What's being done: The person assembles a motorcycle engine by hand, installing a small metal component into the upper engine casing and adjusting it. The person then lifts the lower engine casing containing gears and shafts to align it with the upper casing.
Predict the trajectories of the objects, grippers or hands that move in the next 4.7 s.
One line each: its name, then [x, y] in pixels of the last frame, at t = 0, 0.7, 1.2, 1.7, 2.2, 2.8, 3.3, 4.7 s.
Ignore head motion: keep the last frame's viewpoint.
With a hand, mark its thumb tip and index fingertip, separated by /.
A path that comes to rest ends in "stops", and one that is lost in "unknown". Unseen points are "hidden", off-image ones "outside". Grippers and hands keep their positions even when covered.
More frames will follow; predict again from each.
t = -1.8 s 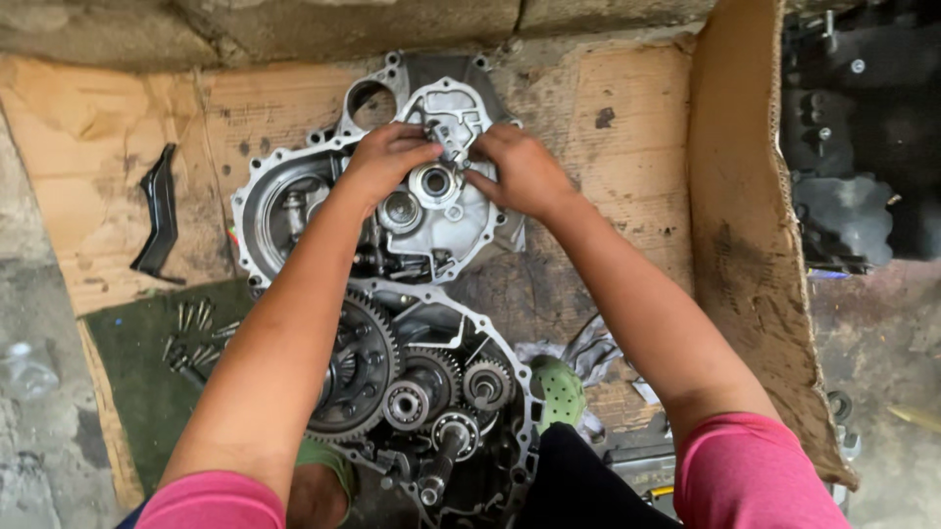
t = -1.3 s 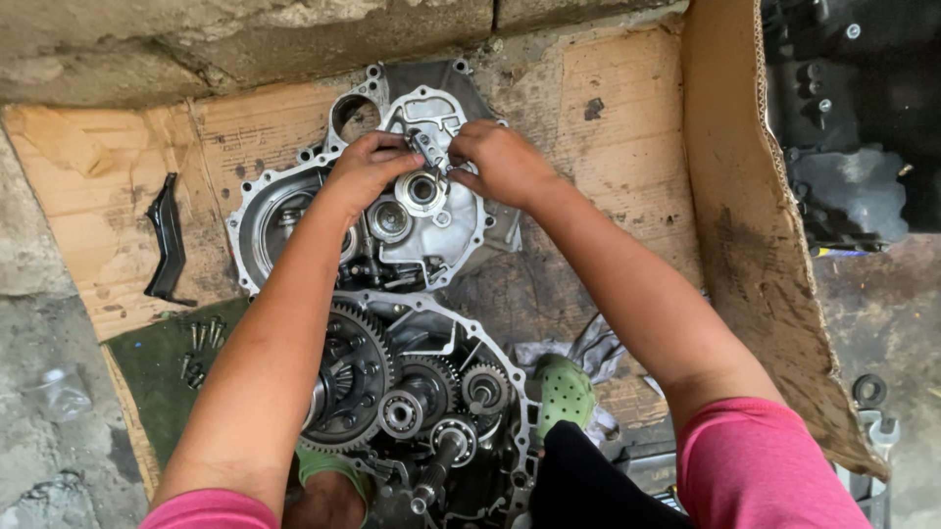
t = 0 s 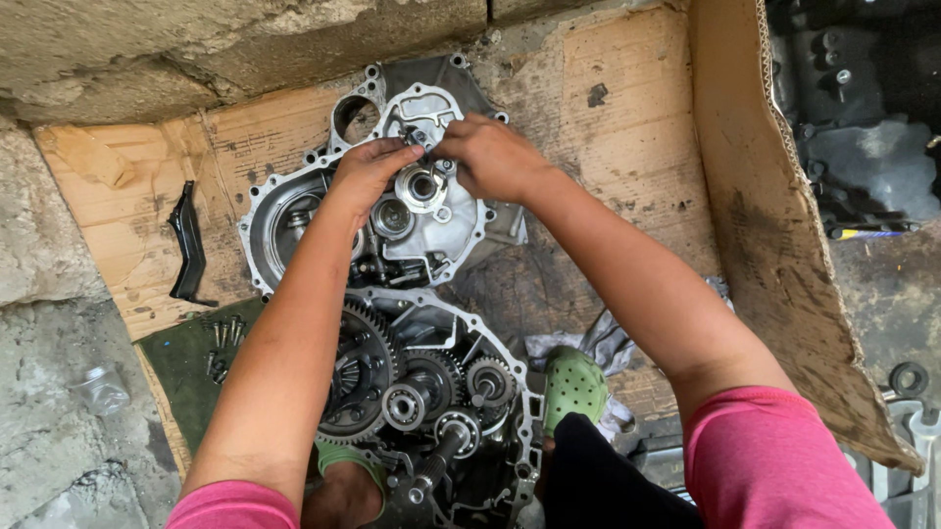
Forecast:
small metal shift lever bracket: [423, 140] [428, 138] [429, 130] [429, 124] [428, 125] [420, 126] [416, 124] [424, 120]
left hand: [419, 152]/[413, 148] [420, 148]/[412, 146] [424, 138]/[416, 136] [421, 124]/[416, 128] [415, 119]/[419, 122] [408, 116]/[412, 123] [398, 116]/[403, 120] [412, 116]/[407, 121]
right hand: [458, 177]/[440, 152] [459, 176]/[453, 153] [449, 165]/[454, 148] [452, 152]/[442, 137] [451, 149]/[449, 137] [444, 144]/[430, 124] [437, 150]/[430, 128] [442, 152]/[446, 136]

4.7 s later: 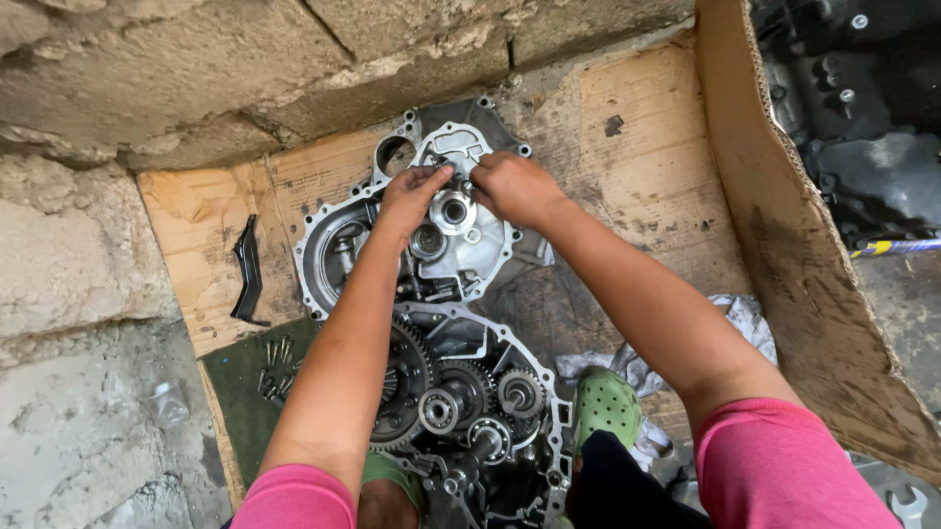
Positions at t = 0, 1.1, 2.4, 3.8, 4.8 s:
small metal shift lever bracket: [460, 172] [465, 172] [465, 170] [488, 167] [482, 179]
left hand: [450, 169]/[445, 172] [452, 170]/[454, 174] [456, 178]/[432, 197] [456, 142]/[471, 153] [478, 184]/[466, 158]
right hand: [476, 199]/[480, 185] [482, 200]/[480, 186] [485, 188]/[479, 177] [511, 187]/[512, 174] [506, 200]/[497, 189]

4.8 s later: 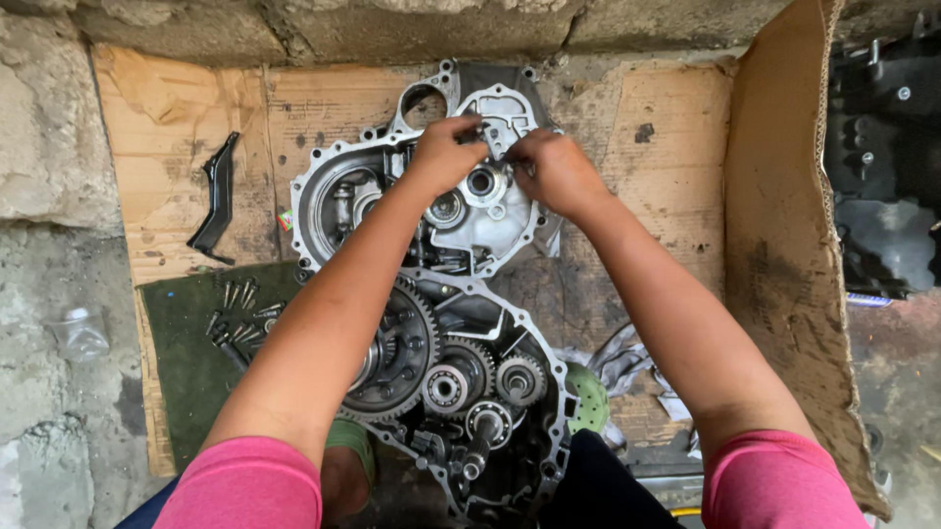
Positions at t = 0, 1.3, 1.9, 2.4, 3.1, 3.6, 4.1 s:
small metal shift lever bracket: [498, 143] [479, 141] [477, 143] [477, 139] [467, 135] stops
left hand: [494, 148]/[484, 117] [465, 140]/[465, 153] [462, 139]/[461, 151] [463, 141]/[459, 153] [449, 133]/[454, 145] stops
right hand: [520, 171]/[513, 157] [499, 169]/[497, 148] [487, 168]/[497, 156] [492, 145]/[493, 141] [471, 138]/[476, 123] [478, 143]/[474, 119] [476, 148]/[476, 125]

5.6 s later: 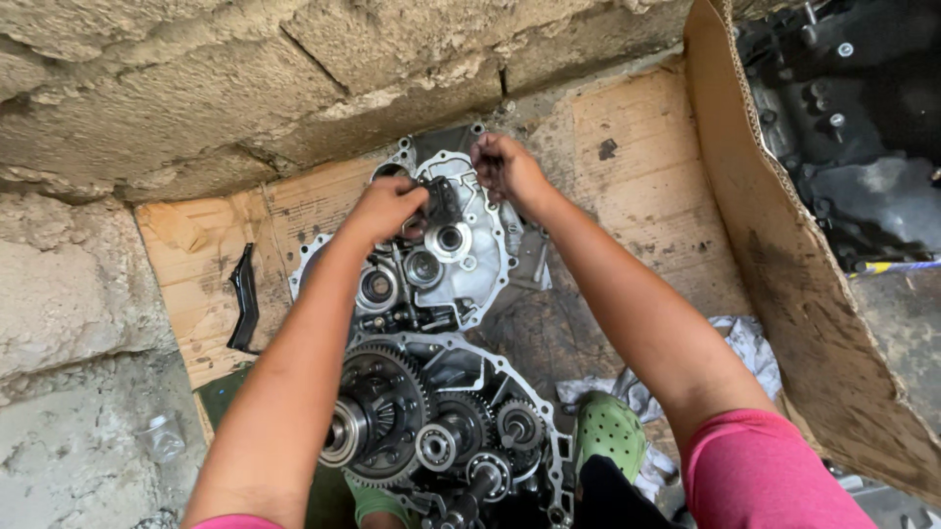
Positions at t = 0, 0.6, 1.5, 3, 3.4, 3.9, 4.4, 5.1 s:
small metal shift lever bracket: [441, 198] [492, 197] [480, 197] [500, 194] [507, 202] [503, 184] [532, 189] [520, 185]
left hand: [426, 195]/[425, 206] [474, 214]/[468, 186] [444, 189]/[458, 182] [478, 143]/[475, 157] [428, 185]/[424, 178] [173, 311]/[180, 297] [328, 272]/[324, 263] [307, 314]/[311, 305]
right hand: [480, 147]/[470, 155] [487, 213]/[491, 194] [488, 224]/[504, 215] [500, 220]/[518, 216] [508, 227]/[531, 220] [509, 207]/[525, 199] [540, 201]/[555, 198] [525, 201]/[545, 198]

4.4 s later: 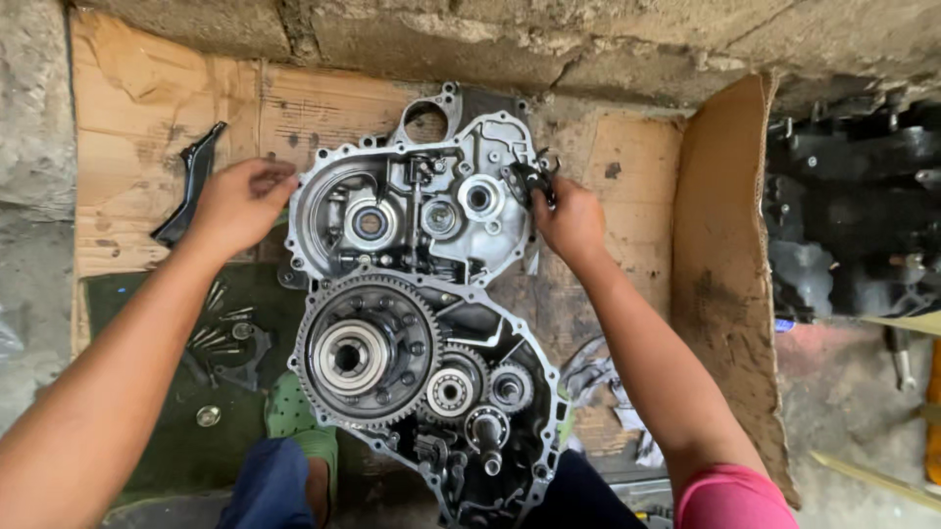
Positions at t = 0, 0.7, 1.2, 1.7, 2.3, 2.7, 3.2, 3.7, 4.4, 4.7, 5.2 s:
small metal shift lever bracket: [531, 178] [523, 170] [522, 173] [521, 175] [569, 152] [545, 172] [518, 180] stops
left hand: [294, 181]/[287, 170] [243, 221]/[248, 212] [235, 227]/[242, 220] [240, 227]/[245, 220] [236, 229]/[243, 223] [242, 227]/[247, 221] [327, 184]/[321, 175] [475, 180]/[481, 162] [490, 175]/[493, 164] stops
right hand: [535, 191]/[547, 194] [522, 186]/[540, 190] [523, 190]/[541, 194] [520, 191]/[537, 194] [563, 169]/[575, 176] [545, 188]/[559, 196] [520, 193]/[538, 202] [522, 193]/[538, 199] [522, 195]/[539, 198] [568, 196]/[559, 190] [573, 210]/[563, 198]

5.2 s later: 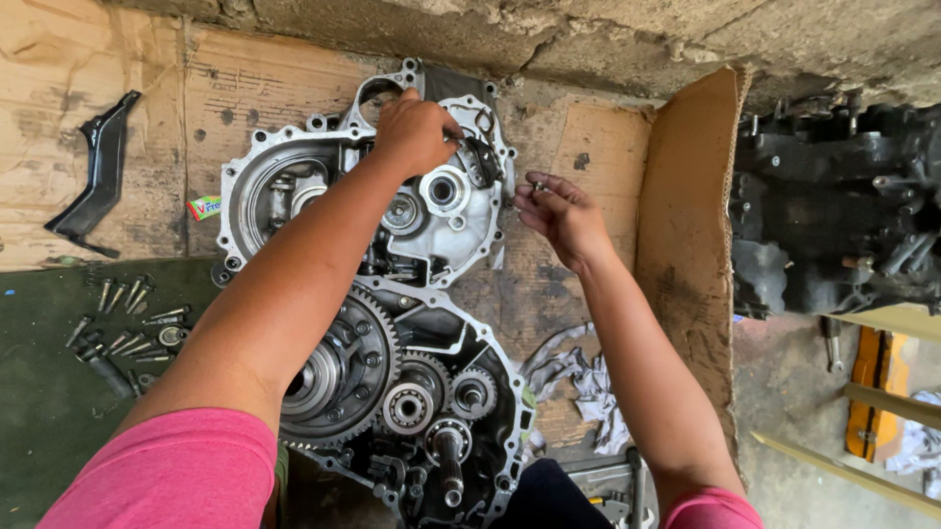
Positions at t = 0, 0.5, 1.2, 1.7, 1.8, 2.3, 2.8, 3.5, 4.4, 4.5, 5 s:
small metal shift lever bracket: [479, 154] [484, 153] [489, 151] [489, 149] [489, 149] [488, 149] [482, 145] [495, 143] stops
left hand: [455, 151]/[457, 138] [458, 151]/[460, 140] [462, 152]/[465, 143] [463, 150]/[466, 141] [463, 150]/[466, 142] [461, 149]/[466, 143] [465, 146]/[468, 137] stops
right hand: [541, 192]/[531, 178] [528, 192]/[523, 184] [485, 181]/[492, 179] [489, 184]/[489, 177] [492, 184]/[490, 177] [483, 186]/[497, 186] [492, 177]/[496, 172] [500, 176]/[505, 168] stops

